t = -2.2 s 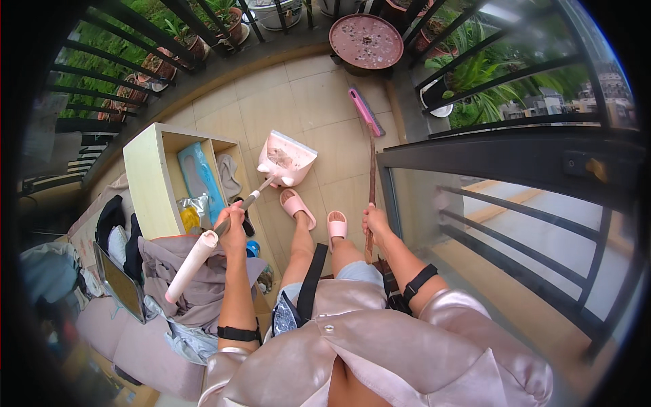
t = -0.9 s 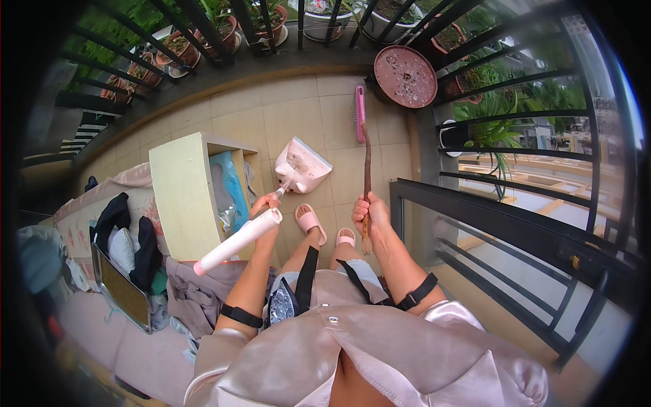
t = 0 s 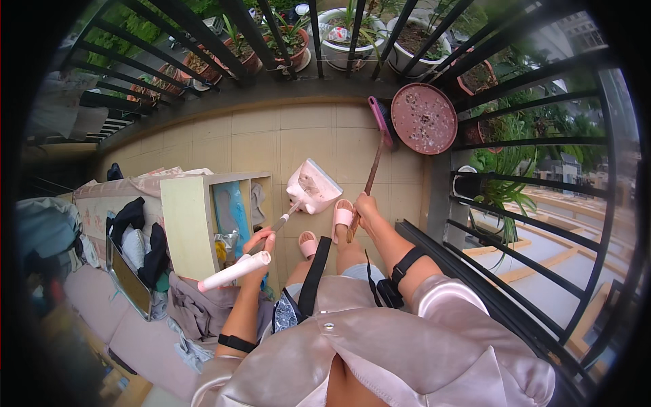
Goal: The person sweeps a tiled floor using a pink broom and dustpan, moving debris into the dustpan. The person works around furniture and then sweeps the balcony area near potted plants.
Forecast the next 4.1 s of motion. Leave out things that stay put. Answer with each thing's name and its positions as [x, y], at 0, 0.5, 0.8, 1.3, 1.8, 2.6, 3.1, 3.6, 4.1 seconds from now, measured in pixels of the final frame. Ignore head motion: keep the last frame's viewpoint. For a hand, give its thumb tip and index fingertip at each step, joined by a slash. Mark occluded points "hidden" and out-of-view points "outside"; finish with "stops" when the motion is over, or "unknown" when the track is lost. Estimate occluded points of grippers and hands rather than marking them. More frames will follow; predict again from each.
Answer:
pink broom with wooden handle: [380, 146] [369, 141] [342, 142] [312, 133] [288, 125] [201, 125] [249, 107] [277, 111] [257, 108]
pink long-handled dustpan: [303, 198] [288, 190] [271, 182] [252, 180] [240, 178] [245, 156] [251, 174] [261, 188] [274, 176]
left hand: [274, 236]/[271, 231] [272, 227]/[272, 225] [271, 218]/[269, 214] [256, 211]/[254, 208] [251, 204]/[250, 206] [261, 208]/[269, 209] [275, 229]/[282, 230] [277, 234]/[283, 234] [273, 224]/[279, 224]
right hand: [361, 193]/[354, 201] [373, 190]/[370, 200] [366, 189]/[367, 200] [349, 174]/[352, 186] [338, 157]/[346, 169] [247, 105]/[257, 104] [314, 63]/[325, 59] [337, 63]/[344, 57] [322, 79]/[331, 77]

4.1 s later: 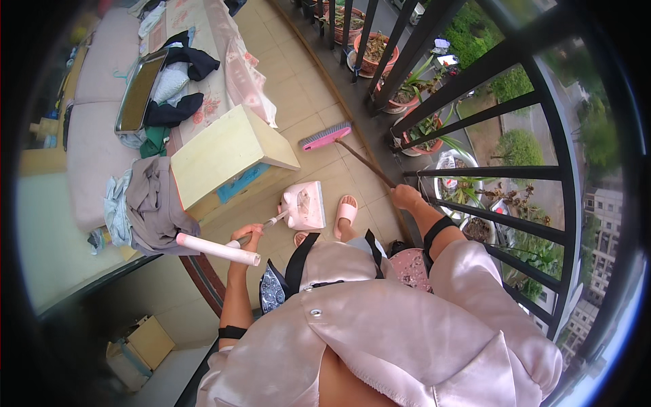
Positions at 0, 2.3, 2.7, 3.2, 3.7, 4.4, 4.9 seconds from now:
pink broom with wooden handle: [346, 148] [370, 276] [366, 282] [348, 255] [341, 203] [325, 211] [338, 203]
pink long-handled dustpan: [294, 209] [314, 234] [309, 235] [298, 230] [283, 234] [262, 243] [253, 247]
left hand: [258, 229]/[261, 233] [273, 229]/[273, 232] [269, 227]/[271, 229] [255, 225]/[258, 228] [232, 242]/[235, 247] [210, 254]/[215, 259] [207, 261]/[212, 263]
right hand: [395, 193]/[401, 197] [346, 307]/[337, 312] [339, 313]/[331, 317] [330, 293]/[323, 298] [355, 260]/[358, 265] [361, 266]/[367, 264] [381, 264]/[389, 266]

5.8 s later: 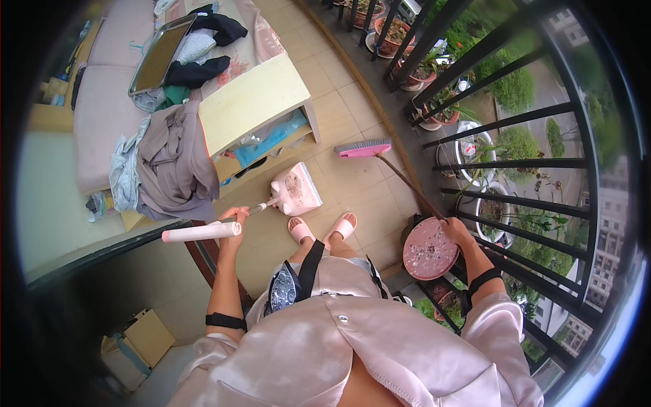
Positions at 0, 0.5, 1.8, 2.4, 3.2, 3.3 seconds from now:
pink broom with wooden handle: [387, 163] [371, 192] [343, 206] [349, 194] [289, 216] [289, 215]
pink long-handled dustpan: [286, 194] [309, 188] [292, 194] [274, 200] [252, 210] [250, 210]
left hand: [244, 208]/[247, 213] [294, 188]/[293, 193] [273, 196]/[274, 193] [253, 204]/[254, 203] [236, 218]/[240, 218] [233, 222]/[236, 221]
right hand: [439, 220]/[443, 225] [390, 251]/[391, 252] [360, 259]/[361, 260] [362, 255]/[367, 252] [338, 268]/[342, 269] [339, 269]/[344, 269]

